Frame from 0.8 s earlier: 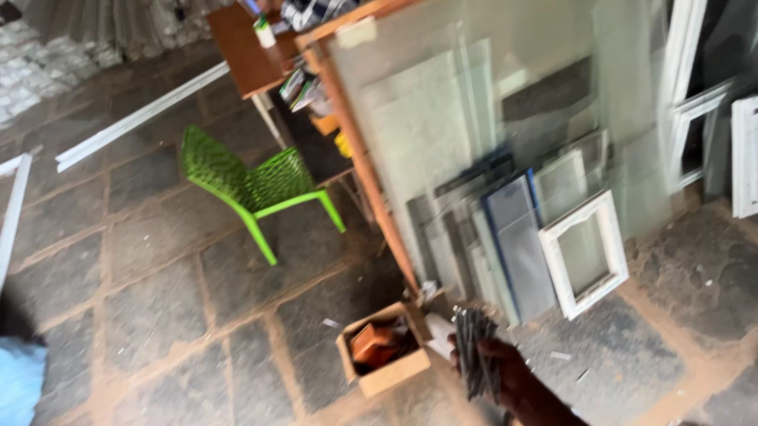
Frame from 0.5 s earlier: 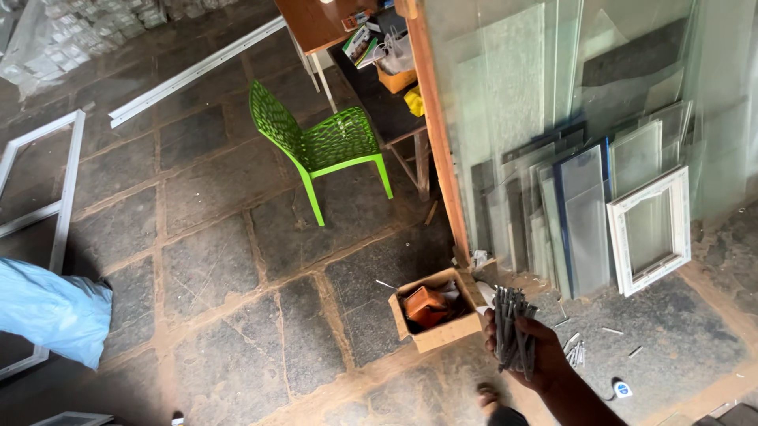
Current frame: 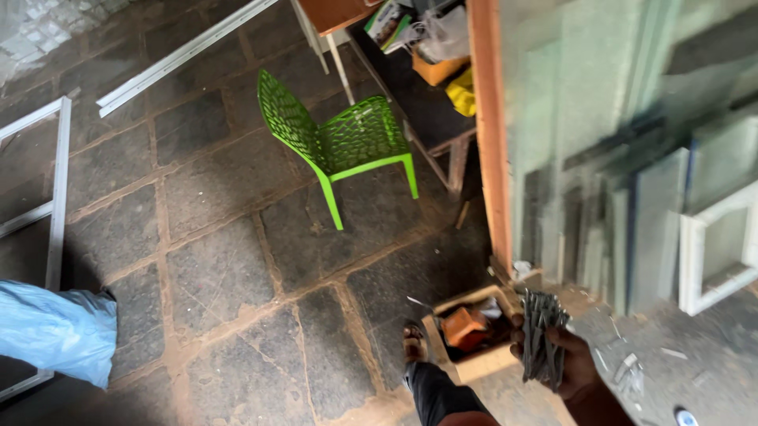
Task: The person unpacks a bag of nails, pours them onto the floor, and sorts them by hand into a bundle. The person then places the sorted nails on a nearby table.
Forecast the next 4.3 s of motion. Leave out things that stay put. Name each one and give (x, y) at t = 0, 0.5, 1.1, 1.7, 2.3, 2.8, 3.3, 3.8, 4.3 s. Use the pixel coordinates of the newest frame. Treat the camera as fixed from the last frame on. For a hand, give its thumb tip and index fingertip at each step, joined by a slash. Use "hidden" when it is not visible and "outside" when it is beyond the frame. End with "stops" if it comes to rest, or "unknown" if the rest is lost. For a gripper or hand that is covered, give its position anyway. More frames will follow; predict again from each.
bundle of long metal nails: (542, 337) (503, 240) (471, 148) (476, 164) (464, 185) (464, 229) (453, 223) (455, 218) (457, 213)
small cardboard box with clear plastic bags: (441, 51) (441, 51) (441, 51) (442, 62) (425, 115) (424, 122) stops
right hand: (551, 328)/(521, 312) (514, 234)/(494, 222) (472, 148)/(477, 137) (481, 158)/(494, 162) (468, 180)/(479, 186) (460, 231)/(474, 229) (473, 230)/(461, 207) unknown

